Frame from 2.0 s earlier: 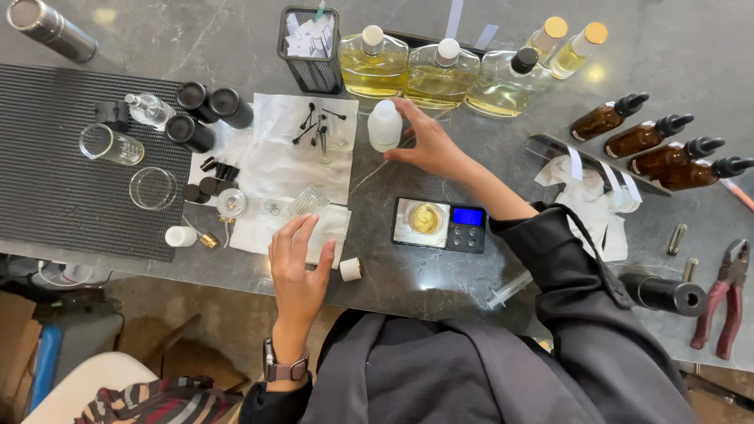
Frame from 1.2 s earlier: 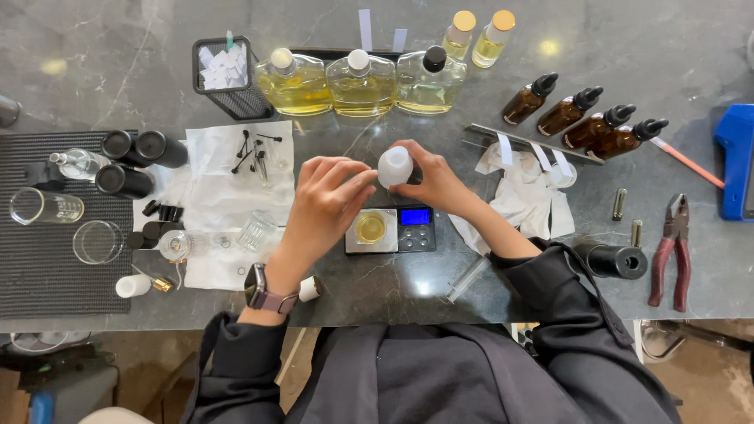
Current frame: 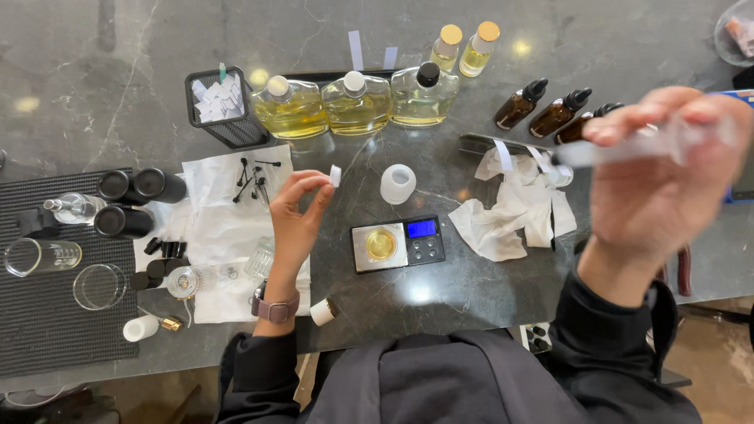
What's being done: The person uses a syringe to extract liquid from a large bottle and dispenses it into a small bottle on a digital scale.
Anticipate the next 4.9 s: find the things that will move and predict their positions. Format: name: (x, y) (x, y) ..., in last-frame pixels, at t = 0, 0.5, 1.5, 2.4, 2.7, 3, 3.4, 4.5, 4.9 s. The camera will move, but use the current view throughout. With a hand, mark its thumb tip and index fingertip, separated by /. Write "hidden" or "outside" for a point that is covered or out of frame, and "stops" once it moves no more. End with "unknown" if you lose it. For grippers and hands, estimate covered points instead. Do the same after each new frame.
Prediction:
small translucent white cap: (336, 175) (347, 187) (346, 191) (350, 196) stops
clear plastic syringe with needle: (636, 146) (429, 129) (417, 126) (444, 190) (427, 203) (419, 212) (415, 215) (509, 173) (444, 137)
left hand: (332, 186)/(334, 184) (342, 197)/(342, 195) (341, 199)/(341, 198) (345, 205)/(346, 201) (349, 208)/(349, 206) stops
right hand: (696, 141)/(672, 126) (450, 102)/(427, 111) (431, 105)/(411, 131) (502, 166)/(443, 209) (460, 185)/(417, 227) (438, 198)/(411, 232) (423, 208)/(408, 236) (574, 171)/(531, 165) (469, 117)/(449, 122)

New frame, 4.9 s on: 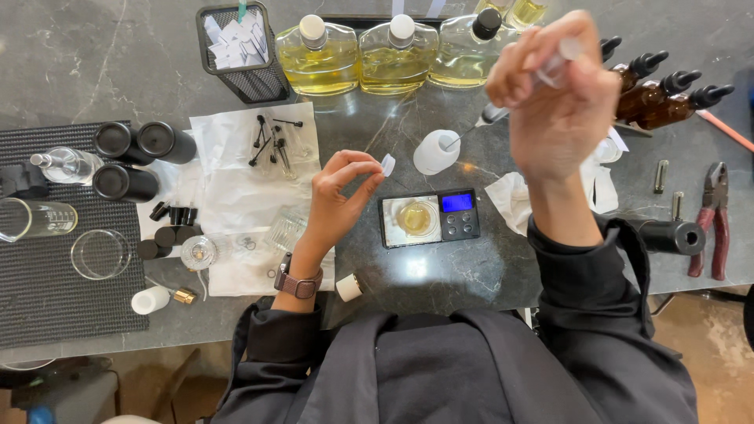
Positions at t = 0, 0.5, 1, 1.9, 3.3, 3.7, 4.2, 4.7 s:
clear plastic syringe with needle: (527, 90) (470, 85) (574, 98) (519, 197) (535, 185) (573, 173) (581, 175) (549, 181)
right hand: (573, 63)/(539, 70) (489, 69)/(463, 71) (662, 101)/(564, 95) (543, 185)/(511, 211) (568, 164)/(534, 199) (627, 147)/(585, 170) (639, 149)/(591, 179) (589, 155)/(546, 194)

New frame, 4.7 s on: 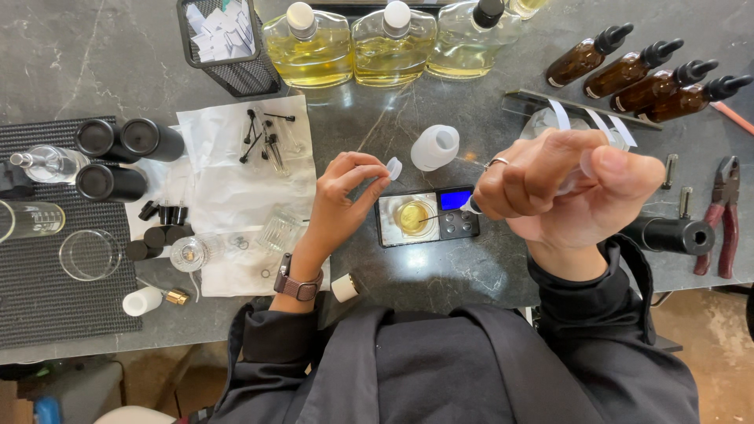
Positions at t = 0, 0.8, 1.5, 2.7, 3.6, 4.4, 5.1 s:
clear plastic syringe with needle: (551, 188) (582, 180) (501, 100) (529, 195) (531, 201) (524, 204) (530, 209)
right hand: (595, 162)/(548, 202) (633, 156)/(593, 187) (526, 90)/(501, 86) (580, 173)/(516, 214) (564, 189)/(520, 220) (547, 191)/(510, 227) (554, 195)/(517, 228)

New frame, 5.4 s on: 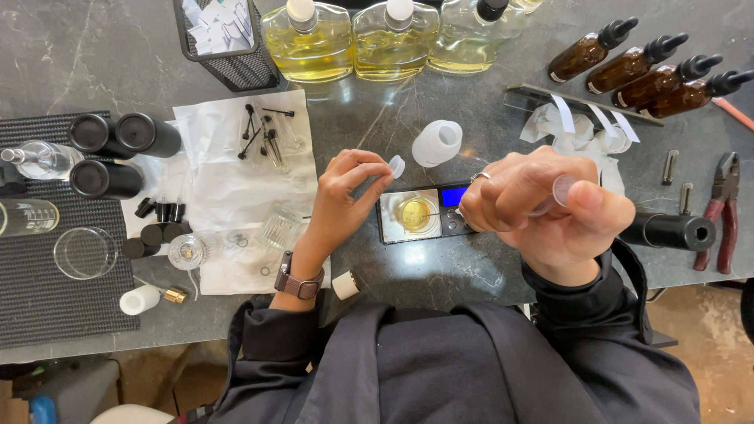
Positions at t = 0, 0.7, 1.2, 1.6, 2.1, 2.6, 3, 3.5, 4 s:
small translucent white cap: (396, 166) (396, 166) (394, 166) (395, 167) (397, 167) (395, 167) (416, 152) hidden hidden
clear plastic syringe with needle: (537, 206) (551, 205) (543, 211) (544, 210) (546, 212) (547, 216) (648, 157) (599, 110) (518, 250)
left hand: (389, 176)/(389, 175) (390, 177)/(390, 175) (389, 176)/(389, 175) (389, 176)/(389, 175) (390, 178)/(390, 176) (390, 178)/(390, 176) (416, 157)/(414, 153) (437, 145)/(436, 146) (440, 146)/(438, 146)
right hand: (561, 192)/(525, 225) (586, 191)/(536, 227) (574, 202)/(532, 234) (575, 203)/(532, 233) (575, 201)/(532, 234) (578, 208)/(538, 236) outside/(700, 178) (666, 106)/(587, 124) (499, 304)/(486, 289)

